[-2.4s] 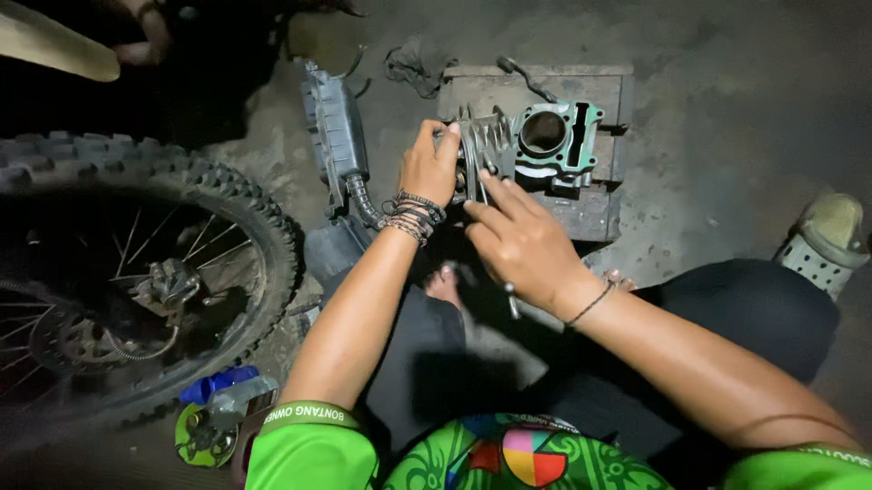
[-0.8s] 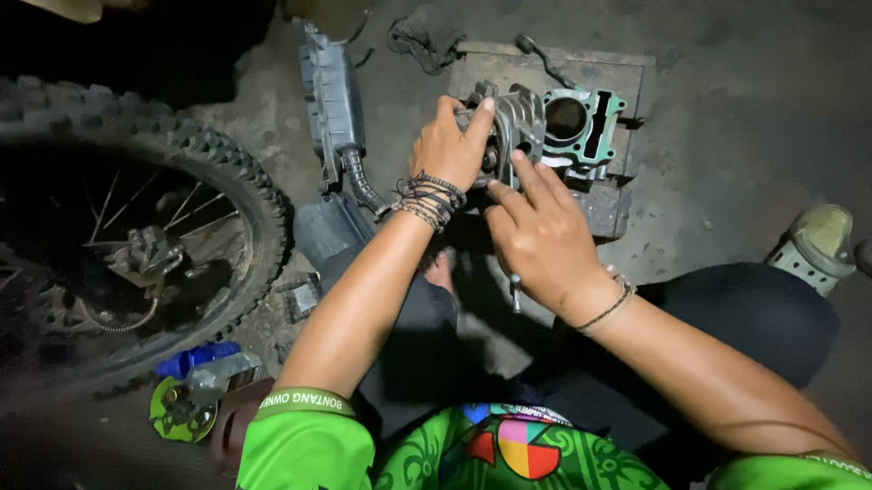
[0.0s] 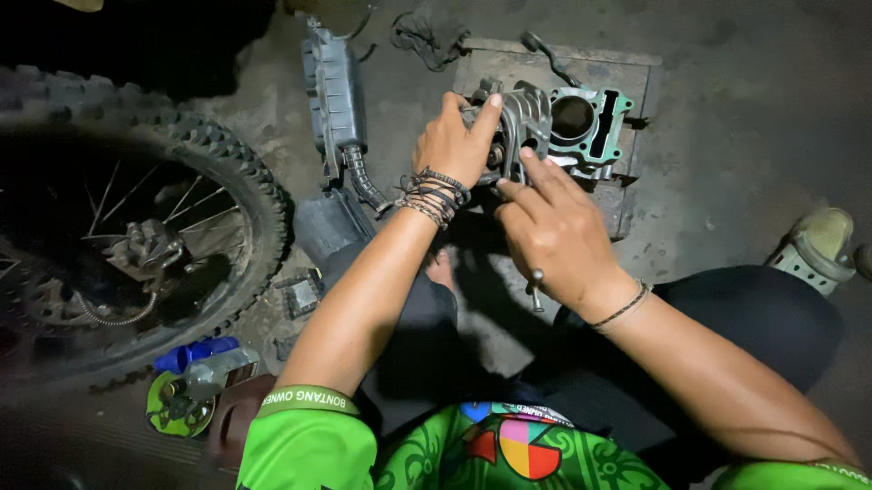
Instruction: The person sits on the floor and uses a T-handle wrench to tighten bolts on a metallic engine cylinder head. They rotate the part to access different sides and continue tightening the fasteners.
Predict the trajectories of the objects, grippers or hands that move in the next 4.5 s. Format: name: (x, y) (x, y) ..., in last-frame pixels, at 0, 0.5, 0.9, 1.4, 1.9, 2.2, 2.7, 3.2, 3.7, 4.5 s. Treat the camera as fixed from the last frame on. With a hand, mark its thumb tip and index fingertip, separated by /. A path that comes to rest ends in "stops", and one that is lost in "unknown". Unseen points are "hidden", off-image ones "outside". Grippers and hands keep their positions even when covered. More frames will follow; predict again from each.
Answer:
metal T-handle wrench: (529, 234) (533, 230) (537, 232) (544, 226) (536, 232) (540, 227) (523, 241) (525, 242) (521, 243) (521, 251)
right hand: (496, 212)/(505, 216) (508, 208)/(511, 212) (509, 209)/(511, 214) (516, 217)/(508, 215) (508, 222)/(501, 225) (514, 218)/(502, 215) (493, 228)/(494, 228) (491, 228)/(497, 231) (486, 233)/(501, 234) (488, 238)/(496, 238)

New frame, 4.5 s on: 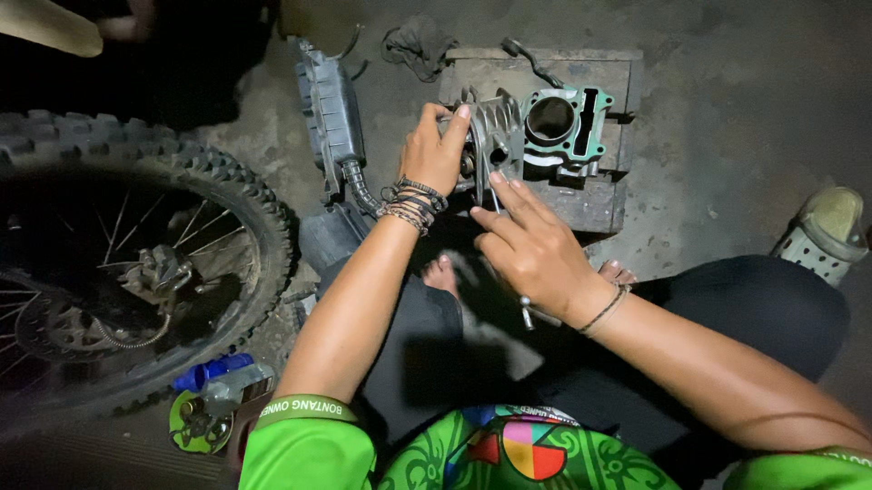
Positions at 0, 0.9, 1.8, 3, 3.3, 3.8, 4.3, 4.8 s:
finned metal cylinder head: (489, 139) (488, 141) (489, 138) (465, 144) (461, 144) stops
metal T-handle wrench: (507, 252) (506, 241) (509, 245) (498, 237) (493, 237) (478, 234) (478, 216) (475, 227)
left hand: (466, 107)/(451, 118) (466, 109)/(452, 118) (464, 108)/(451, 119) (432, 115)/(442, 117) (428, 116)/(438, 121) (424, 114)/(436, 121) (424, 114)/(435, 122) (420, 112)/(431, 127)
right hand: (473, 241)/(481, 241) (472, 230)/(481, 229) (476, 234)/(485, 233) (473, 234)/(466, 240) (468, 238)/(461, 243) (456, 236)/(453, 237) (456, 215)/(449, 217) (452, 227)/(452, 226)

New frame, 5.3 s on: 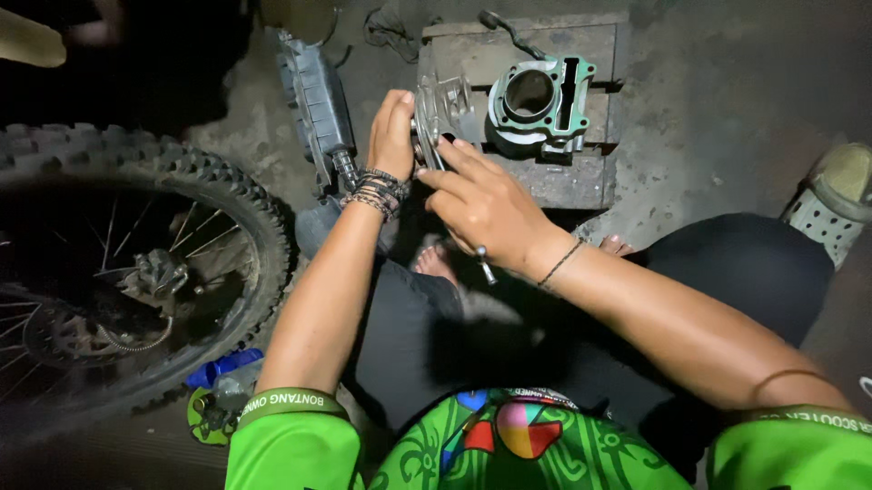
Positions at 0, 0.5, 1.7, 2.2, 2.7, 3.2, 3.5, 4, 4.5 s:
finned metal cylinder head: (444, 124) (440, 126) (441, 127) (439, 131) (424, 126) (425, 124) (434, 127) (446, 119) (452, 119)
metal T-handle wrench: (458, 207) (453, 221) (446, 222) (473, 228) (502, 213) (510, 206) (515, 197) (511, 214) (505, 219)
left hand: (407, 99)/(417, 107) (395, 99)/(410, 105) (397, 98)/(412, 112) (396, 103)/(416, 108) (385, 114)/(390, 107) (390, 112)/(394, 102) (397, 111)/(406, 103) (398, 93)/(418, 105) (403, 89)/(413, 114)
right hand: (431, 209)/(437, 204) (425, 230)/(438, 225) (424, 220)/(426, 223) (453, 225)/(441, 228) (485, 197)/(454, 196) (496, 186)/(467, 186) (499, 174)/(471, 177) (502, 201)/(481, 204) (497, 211)/(476, 213)

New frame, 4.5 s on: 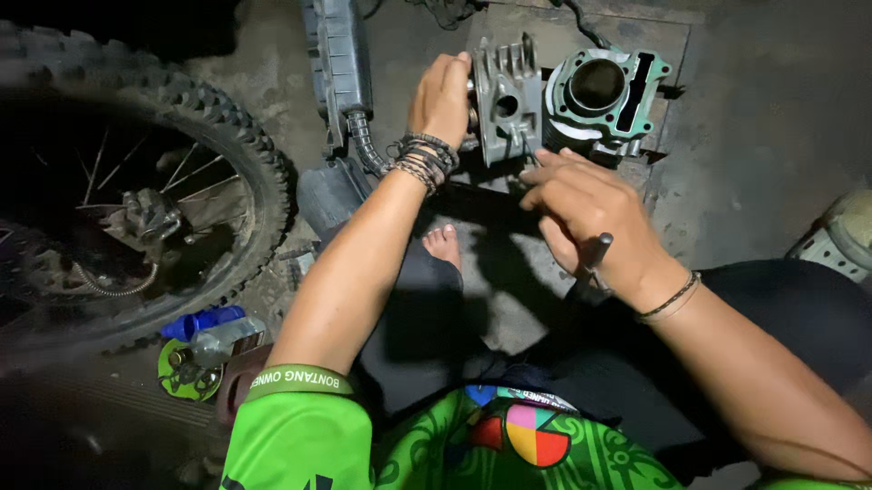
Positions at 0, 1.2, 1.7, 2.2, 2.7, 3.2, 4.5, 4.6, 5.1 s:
finned metal cylinder head: (504, 99) (504, 119) stops
metal T-handle wrench: (563, 220) (547, 240) (535, 241) (533, 243) (551, 238) (544, 236) (554, 237) (542, 240) (549, 237)
left hand: (459, 57)/(461, 87) (471, 75)/(479, 76) stops
right hand: (554, 210)/(531, 209) (524, 237)/(529, 238) (508, 239)/(517, 247) (512, 241)/(512, 246) (524, 235)/(534, 246) (521, 230)/(516, 248) (526, 234)/(529, 238) (525, 241)/(512, 234) (529, 238)/(527, 246)

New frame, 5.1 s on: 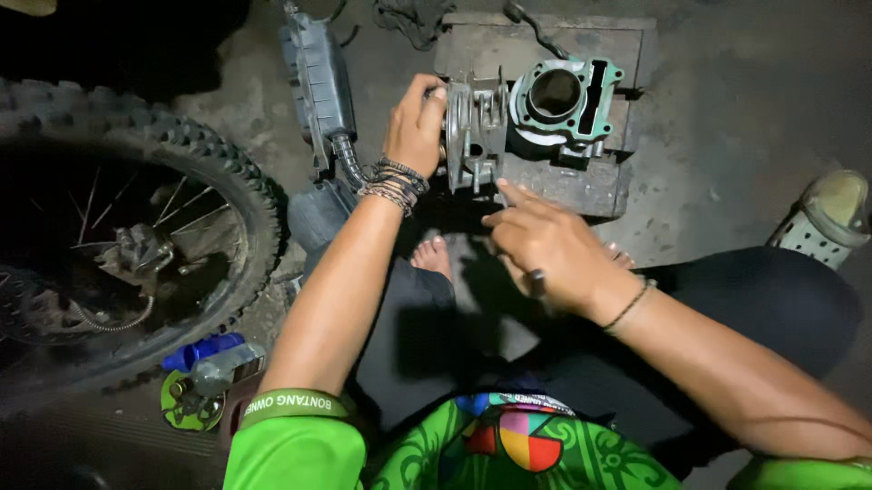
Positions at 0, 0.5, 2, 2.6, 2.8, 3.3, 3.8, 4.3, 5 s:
finned metal cylinder head: (473, 132) (475, 133) (485, 127) stops
left hand: (439, 93)/(444, 92) (440, 93)/(444, 94) (450, 85)/(450, 87) stops
right hand: (501, 243)/(501, 250) (503, 247)/(497, 250) (523, 240)/(508, 246) (525, 243)/(514, 235) (502, 229)/(504, 245) (523, 255)/(515, 250) (505, 246)/(505, 244) (500, 248)/(498, 249) (502, 246)/(489, 255)

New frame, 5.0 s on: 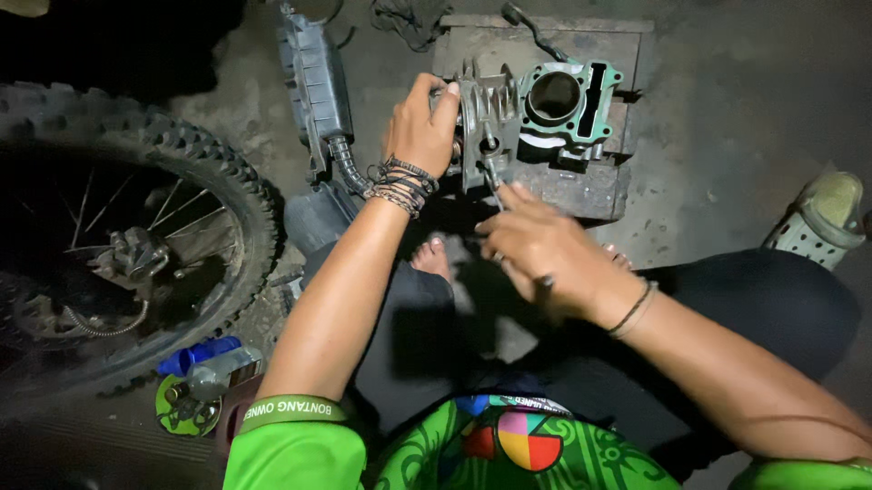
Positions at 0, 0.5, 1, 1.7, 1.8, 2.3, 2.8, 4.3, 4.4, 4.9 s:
right hand: (503, 250)/(489, 259) (500, 246)/(483, 259) (507, 248)/(495, 249) (494, 255)/(477, 261) (509, 242)/(492, 251) (492, 237)/(479, 254) (510, 234)/(500, 251) (518, 235)/(508, 253) (501, 241)/(505, 259) (524, 242)/(511, 256)

